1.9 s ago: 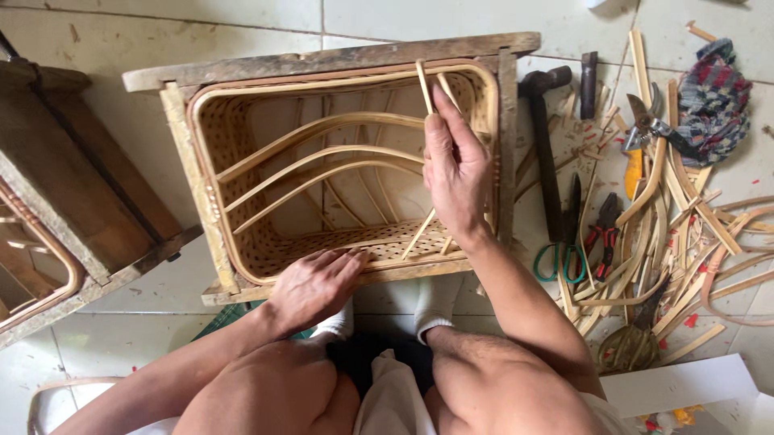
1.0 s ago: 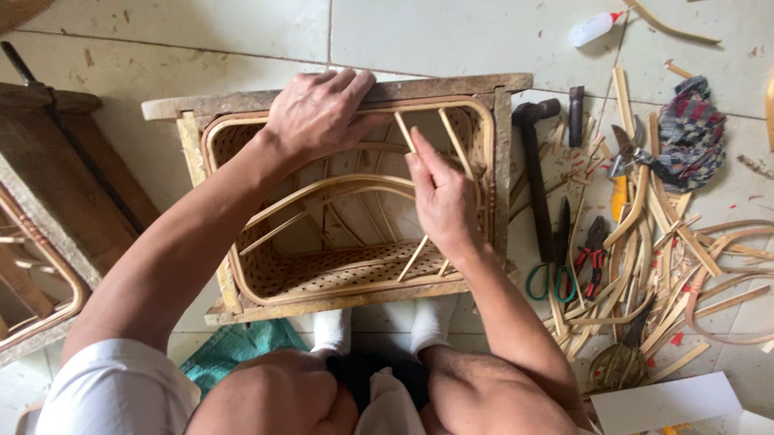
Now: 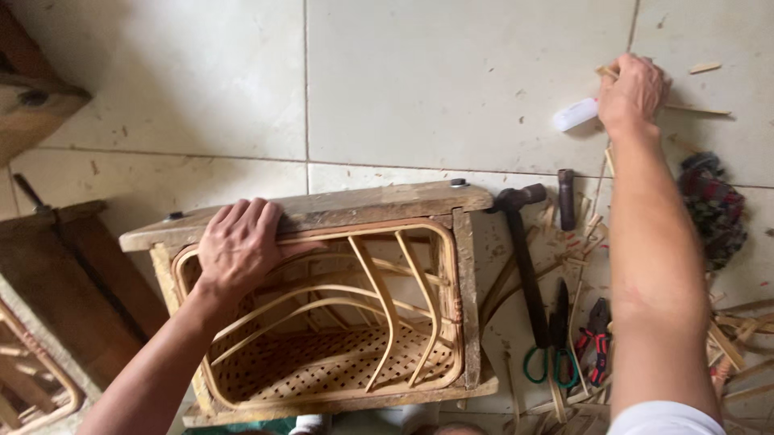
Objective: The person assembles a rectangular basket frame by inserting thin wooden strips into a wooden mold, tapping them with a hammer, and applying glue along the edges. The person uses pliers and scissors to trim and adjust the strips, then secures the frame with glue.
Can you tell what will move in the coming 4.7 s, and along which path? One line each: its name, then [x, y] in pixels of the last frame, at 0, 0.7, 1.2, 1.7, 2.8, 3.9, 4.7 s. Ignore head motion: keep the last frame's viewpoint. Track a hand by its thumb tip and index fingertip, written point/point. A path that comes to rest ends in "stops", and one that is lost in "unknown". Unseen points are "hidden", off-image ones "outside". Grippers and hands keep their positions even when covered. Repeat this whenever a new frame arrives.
wooden mold with woven basket: [321, 308] [348, 280] [353, 278] [349, 289] [292, 271] [344, 273] [334, 273]
thin bamboo strip: [659, 104] [358, 302] [360, 300] [359, 308] [379, 362] stops
straight flat bamboo strip: hidden hidden hidden hidden hidden [581, 381] [500, 361]
left hand: [311, 248]/[272, 211] [315, 403]/[311, 359] [319, 394]/[320, 363] [329, 222]/[322, 173] [229, 363]/[229, 328] [306, 402]/[308, 373] [285, 399]/[281, 374]
right hand: [603, 54]/[609, 55] [349, 242]/[352, 198] [352, 240]/[354, 215] [342, 250]/[347, 216] [567, 363]/[568, 349] [625, 369]/[645, 348] [504, 350]/[535, 327]

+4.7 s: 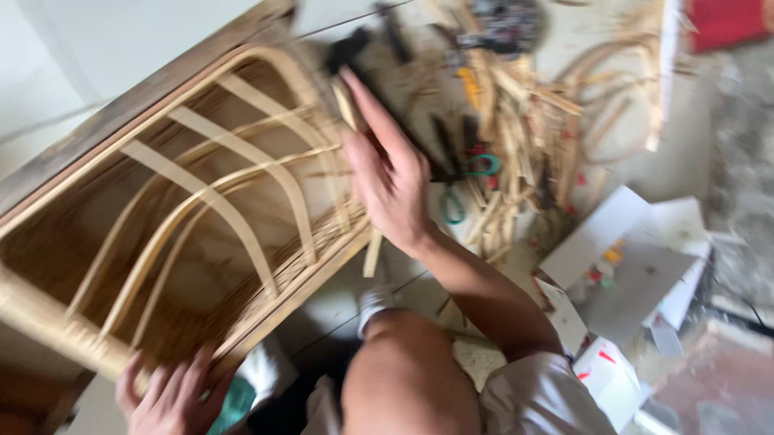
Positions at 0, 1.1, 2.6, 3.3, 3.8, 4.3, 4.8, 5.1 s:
wooden mold with woven basket: [193, 217] [163, 220] [239, 173] [230, 200] [181, 224] [204, 211] [259, 162] [270, 161]
straight flat bamboo strip: [369, 181] [462, 187] stops
thin bamboo strip: hidden [503, 212] [206, 201] [208, 246] [183, 224] stops
wider brown bamboo strip: hidden hidden hidden hidden [536, 87] [517, 64] [170, 206] [192, 219]
left hand: [225, 367]/[203, 346] [174, 377]/[151, 355] [235, 299]/[204, 276] [89, 193]/[91, 148] [197, 358]/[183, 336] [236, 360]/[210, 337] [265, 325]/[244, 307] [272, 325]/[252, 309]
right hand: [354, 156]/[361, 115] [490, 174]/[498, 172] [189, 164]/[171, 133] [126, 214]/[102, 192] [488, 61]/[491, 57] [514, 59]/[519, 46] [143, 172]/[109, 138] [169, 193]/[138, 161]

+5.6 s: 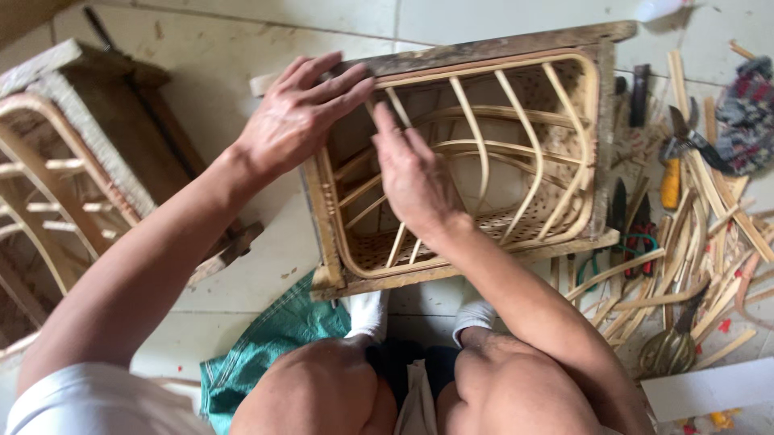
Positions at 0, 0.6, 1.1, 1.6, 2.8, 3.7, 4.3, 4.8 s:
wooden mold with woven basket: [457, 163] [440, 167] [406, 161] [415, 69] [383, 73] [426, 50] [432, 48] [422, 62]
wider brown bamboo strip: [402, 181] outside stops
dark hammer: [628, 123] [628, 123] [628, 123] hidden [583, 149] [499, 241] [514, 259] [593, 244]
left hand: [326, 112]/[367, 79] [310, 183]/[320, 160] [340, 321]/[366, 274] [271, 161]/[239, 99] [344, 215]/[333, 186] [402, 233]/[397, 201] [390, 234]/[371, 192] [366, 202]/[335, 154]
right hand: [379, 141]/[377, 105] [536, 129]/[526, 120] [545, 263]/[564, 221] [583, 103]/[584, 86] [568, 147]/[586, 138] [489, 256]/[485, 218] [510, 270]/[512, 254] [554, 244]/[548, 226]

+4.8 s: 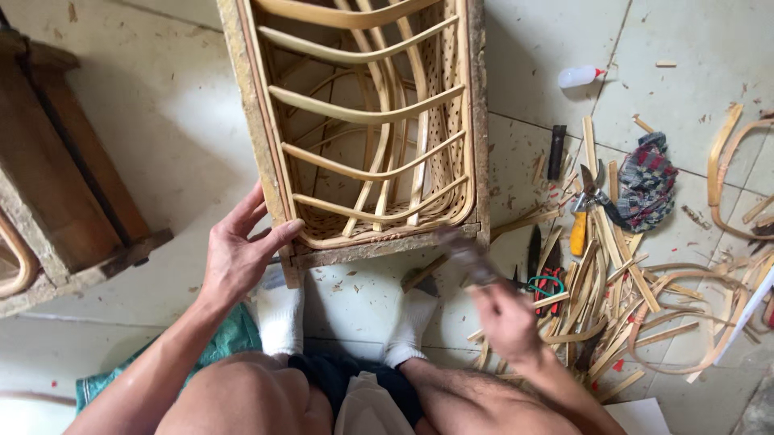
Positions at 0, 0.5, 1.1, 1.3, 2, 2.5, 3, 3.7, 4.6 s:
wooden mold with woven basket: [363, 103] [373, 86] [345, 103] [341, 103] [375, 94] [386, 89] [381, 113] [346, 115] [336, 110]
dark hammer: [496, 290] [526, 263] [553, 218] [529, 185] [546, 169] [295, 147] outside outside [491, 6]
left hand: [295, 227]/[271, 175] [269, 188]/[271, 168] [259, 149]/[247, 114] [258, 155]/[244, 117] [293, 224]/[273, 183] [307, 235]/[289, 194] [310, 230]/[283, 185] [280, 231]/[262, 190] [269, 224]/[254, 186]
right hand: [471, 284]/[467, 266] [521, 246]/[521, 236] [542, 191]/[530, 182] [499, 160]/[497, 137] [548, 152]/[537, 160] [315, 170]/[296, 122] outside outside outside

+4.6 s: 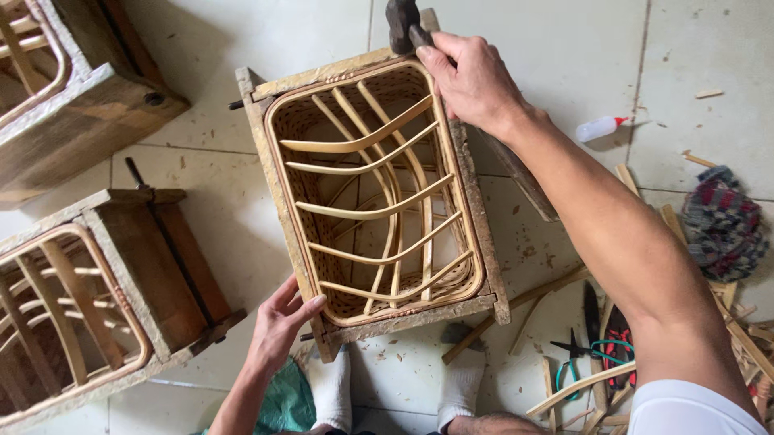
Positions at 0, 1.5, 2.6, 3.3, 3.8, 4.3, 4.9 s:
wooden mold with woven basket: [373, 193] [345, 187] [386, 208] [390, 206] [392, 207] [393, 212] [389, 218]
dark hammer: [466, 109] [518, 201] stops
white glue bottle with red cap: [599, 128] [593, 132] [371, 92] [333, 91] [357, 78] [382, 69] [422, 58]
left hand: [320, 299]/[310, 265] [359, 363]/[352, 315] [293, 140]/[223, 121] [299, 146]/[240, 117] [297, 147]/[239, 117] [295, 151]/[236, 119] [287, 154]/[231, 121]
right hand: [421, 51]/[425, 72] [599, 106]/[590, 141] [387, 111]/[370, 75] [352, 104]/[332, 76] [372, 91]/[358, 62] [393, 80]/[384, 53] [428, 71]/[419, 41]

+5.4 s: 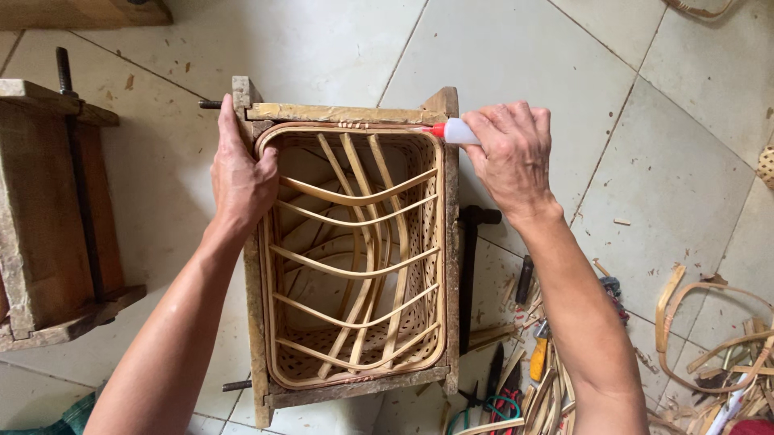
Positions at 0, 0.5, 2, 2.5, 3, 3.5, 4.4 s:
wooden mold with woven basket: [353, 254] [346, 254] [350, 246] [355, 245] [345, 236] [344, 235] [358, 246]
white glue bottle with red cap: [460, 130] [460, 228] [458, 307] [459, 307] [454, 343] [451, 380] [451, 392]
left hand: [267, 152]/[221, 92] [261, 152]/[220, 91] [270, 147]/[228, 93] [277, 143]/[228, 88] [266, 143]/[232, 87] [266, 141]/[236, 90] [251, 145]/[240, 133]
right hand: [457, 137]/[465, 119] [467, 226]/[456, 227] [455, 304]/[454, 315] [457, 308]/[458, 324] [451, 343]/[453, 357] [447, 380]/[451, 393] [443, 402]/[460, 375]

